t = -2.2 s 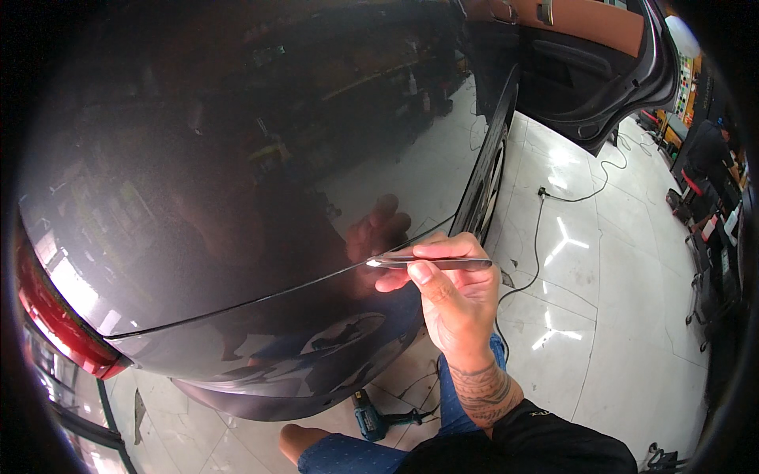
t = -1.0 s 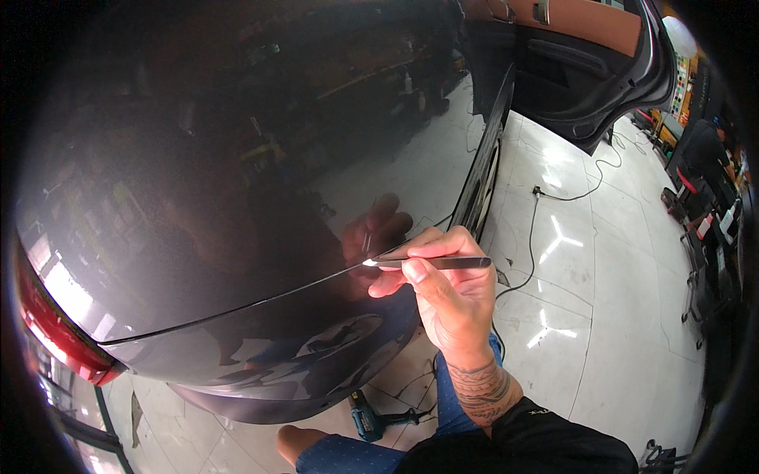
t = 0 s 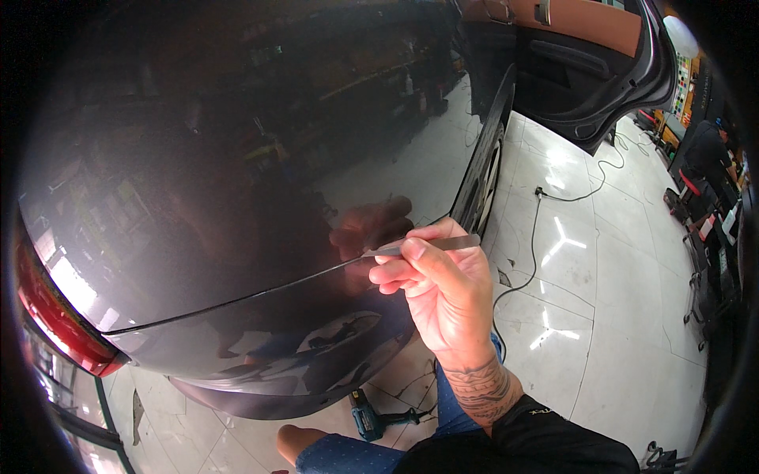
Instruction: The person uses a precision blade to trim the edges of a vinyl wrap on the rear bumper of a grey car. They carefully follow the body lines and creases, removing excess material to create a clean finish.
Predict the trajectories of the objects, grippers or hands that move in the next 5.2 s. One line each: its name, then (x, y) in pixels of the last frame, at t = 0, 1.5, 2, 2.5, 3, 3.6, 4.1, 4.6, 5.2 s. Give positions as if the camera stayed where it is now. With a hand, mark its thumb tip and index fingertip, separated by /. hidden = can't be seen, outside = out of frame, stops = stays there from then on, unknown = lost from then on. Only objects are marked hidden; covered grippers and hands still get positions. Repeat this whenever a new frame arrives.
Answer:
metal tweezers: (427, 245) (498, 157) (496, 152) (495, 154) (492, 158) (490, 181) outside outside outside
left hand: outside/(285, 472) (375, 336)/(328, 297) (352, 363)/(314, 299) (333, 337)/(339, 286) (326, 329)/(347, 279) (326, 326)/(328, 274) outside outside outside
right hand: (424, 243)/(411, 239) (514, 169)/(499, 143) (506, 161)/(488, 143) (499, 164)/(486, 148) (495, 166)/(480, 150) (481, 182)/(463, 169) outside outside/(334, 472) outside/(351, 464)

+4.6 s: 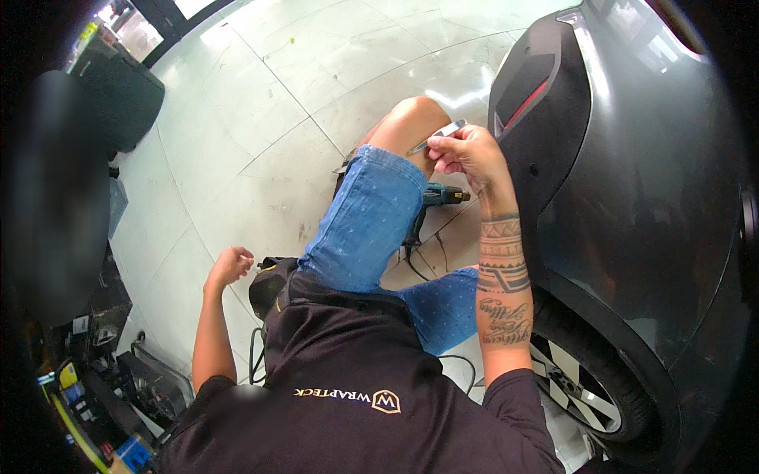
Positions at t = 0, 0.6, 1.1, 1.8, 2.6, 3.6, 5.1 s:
metal tweezers: (436, 136) (417, 160) (391, 146) stops
slim metal snap-off knife: hidden hidden hidden hidden hidden (496, 191) (498, 165)
left hand: (250, 262)/(250, 261) (257, 263)/(251, 269) (257, 300)/(257, 298) (295, 239)/(291, 241) (238, 195)/(230, 203) (494, 196)/(497, 204) (491, 174)/(477, 195)
right hand: (430, 140)/(431, 143) (425, 156)/(435, 167) (446, 183)/(442, 194) (452, 200)/(448, 207) (622, 360)/(673, 339) (490, 244)/(495, 222) (560, 150)/(541, 135)

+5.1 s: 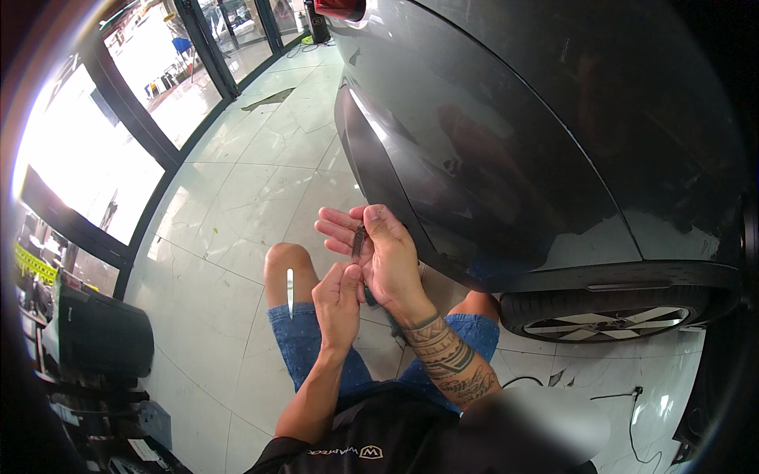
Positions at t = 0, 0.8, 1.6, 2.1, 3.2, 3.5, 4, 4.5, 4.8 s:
slim metal snap-off knife: (357, 251) (325, 267) (350, 268) (409, 117) outside outside outside outside outside
left hand: (352, 263)/(363, 282) (326, 278)/(340, 280) (341, 261)/(337, 255) (429, 201)/(440, 159) (418, 318)/(420, 311) (419, 317)/(420, 310) (418, 321)/(419, 313) stops
right hand: (374, 206)/(353, 211) (393, 254)/(389, 261) (396, 293)/(377, 281) (470, 177)/(455, 136) outside outside (455, 8)/(463, 9) (452, 5)/(465, 9) (439, 4)/(459, 12)

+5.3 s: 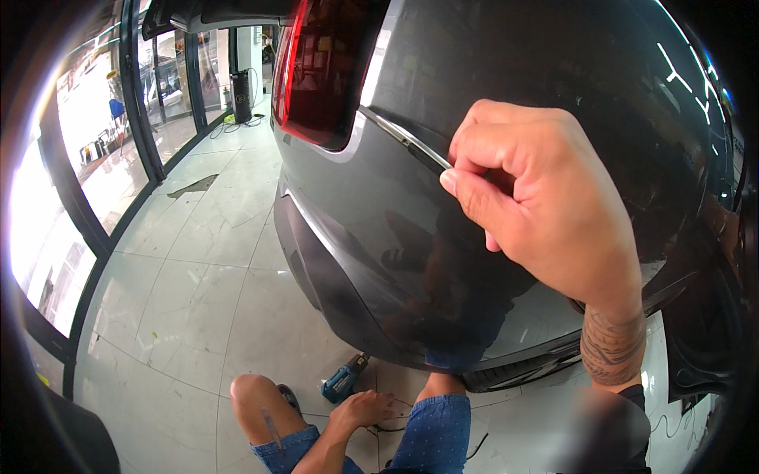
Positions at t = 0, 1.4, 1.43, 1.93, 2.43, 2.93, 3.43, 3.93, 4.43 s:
slim metal snap-off knife: (410, 140) (435, 164) (434, 164) (442, 170) (448, 172) (462, 184) (474, 193) (484, 201) (492, 211)
right hand: (455, 171)/(477, 188) (486, 207)/(506, 217) (484, 208)/(506, 218) (488, 217)/(507, 228) (498, 217)/(519, 226) (511, 230)/(530, 236) (519, 240)/(537, 246) (528, 248)/(547, 257) (536, 255)/(552, 261)

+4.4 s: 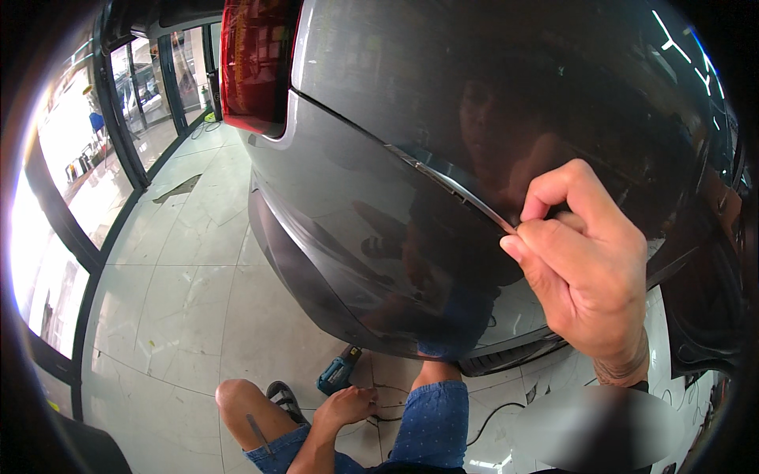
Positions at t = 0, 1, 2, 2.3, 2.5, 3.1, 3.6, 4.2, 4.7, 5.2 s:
slim metal snap-off knife: (457, 188) (480, 213) (503, 228) (507, 226) (504, 230) (509, 236) (497, 250) (506, 245) (517, 227) (522, 240)
right hand: (514, 239)/(533, 246) (526, 263)/(541, 267) (547, 274)/(563, 278) (557, 270)/(570, 271) (552, 274)/(567, 277) (554, 279)/(566, 280) (541, 298)/(556, 292) (553, 286)/(566, 283) (556, 278)/(569, 274) (552, 286)/(561, 283)

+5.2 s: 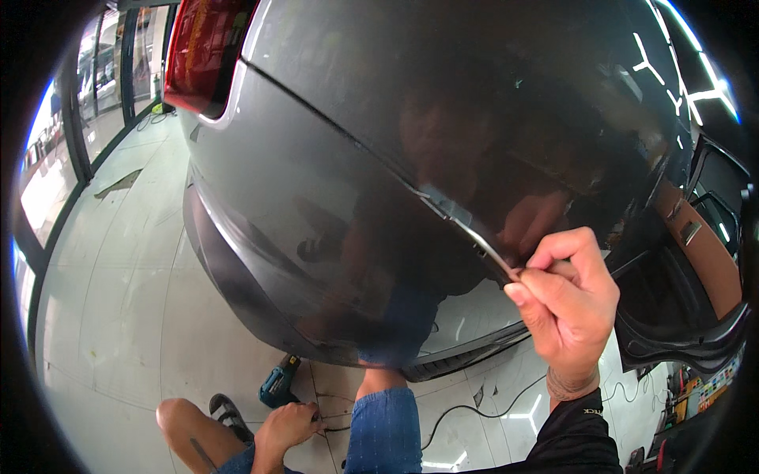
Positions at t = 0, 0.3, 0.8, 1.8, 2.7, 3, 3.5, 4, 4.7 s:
slim metal snap-off knife: (477, 238) (479, 246) (485, 251) (500, 269) (503, 279) (506, 280) (509, 286) (509, 291) (489, 285)
right hand: (511, 286)/(520, 282) (512, 291)/(520, 283) (515, 292)/(523, 284) (526, 300)/(532, 294) (527, 308)/(536, 305) (535, 308)/(543, 306) (530, 309)/(540, 306) (528, 316)/(539, 311) (528, 315)/(540, 304)

